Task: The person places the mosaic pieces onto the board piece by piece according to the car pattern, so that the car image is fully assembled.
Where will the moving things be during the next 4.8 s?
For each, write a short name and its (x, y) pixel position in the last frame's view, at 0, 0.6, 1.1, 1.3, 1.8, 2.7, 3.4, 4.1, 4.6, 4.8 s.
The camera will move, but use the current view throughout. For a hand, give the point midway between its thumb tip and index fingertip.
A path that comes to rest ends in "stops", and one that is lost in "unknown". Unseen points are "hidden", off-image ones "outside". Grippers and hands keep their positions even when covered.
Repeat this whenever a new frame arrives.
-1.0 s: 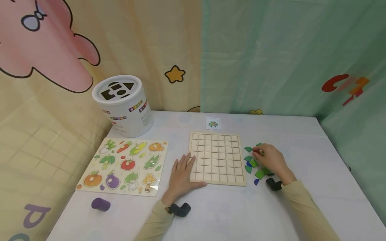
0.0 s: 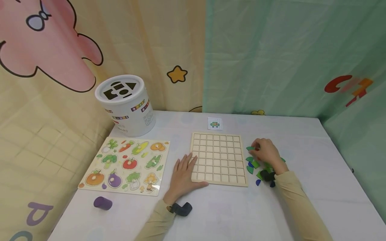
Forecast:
dark green quarter-circle tile: (250, 149) (247, 147) (231, 147) (223, 147) (211, 149) stops
right hand: (251, 151) (249, 147) (231, 147) (224, 147) (211, 147) (210, 148) (232, 152) (268, 157) stops

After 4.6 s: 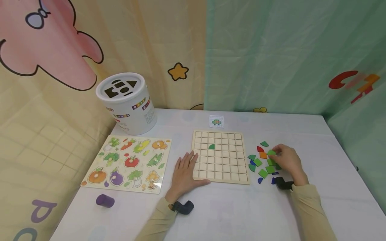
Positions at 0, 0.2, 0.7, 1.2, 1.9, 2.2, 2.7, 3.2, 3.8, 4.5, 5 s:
light green square tile: (271, 153) (271, 152) (269, 150) (242, 145) (219, 147) stops
right hand: (271, 155) (271, 155) (268, 151) (241, 146) (220, 148) (219, 147) (219, 146) (220, 147) (244, 145) (251, 158) (250, 156)

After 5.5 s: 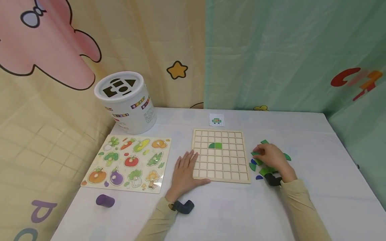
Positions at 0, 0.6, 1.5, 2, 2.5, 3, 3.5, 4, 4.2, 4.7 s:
dark green quarter-circle tile: (254, 153) (255, 153) (253, 148) (239, 146) (229, 146) (225, 145) stops
right hand: (253, 155) (255, 155) (252, 151) (240, 148) (227, 147) (224, 147) (224, 147) (225, 147) (226, 147) (231, 150)

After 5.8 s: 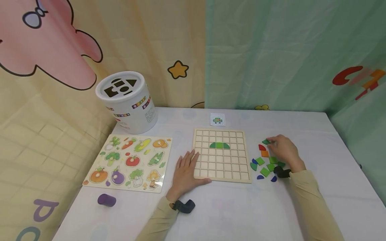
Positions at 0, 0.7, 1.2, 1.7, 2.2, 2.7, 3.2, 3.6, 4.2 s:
dark green quarter-circle tile: (266, 142) (267, 145) (268, 143) (265, 140) (257, 146) (241, 150) (226, 152) (217, 152) (206, 152)
right hand: (268, 144) (269, 148) (269, 146) (264, 143) (256, 149) (241, 152) (226, 154) (216, 153) (204, 152)

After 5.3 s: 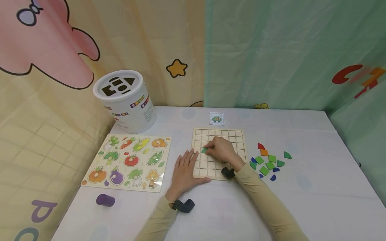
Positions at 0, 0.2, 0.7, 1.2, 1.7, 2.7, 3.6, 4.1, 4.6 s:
light green square tile: (260, 159) (260, 159) (260, 159) (260, 159) (260, 159) (259, 159) (259, 158) (245, 152) (223, 152)
right hand: (203, 150) (204, 151) (208, 152) (239, 154) (262, 156) (260, 160) (258, 161) (244, 154) (222, 154)

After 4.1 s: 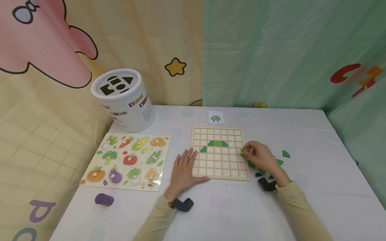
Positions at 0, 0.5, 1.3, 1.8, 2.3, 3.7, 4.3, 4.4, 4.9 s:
light green square tile: (244, 151) (222, 151) (210, 149) stops
right hand: (243, 153) (221, 153) (210, 150) (211, 148) (211, 149) (255, 152) (262, 156) stops

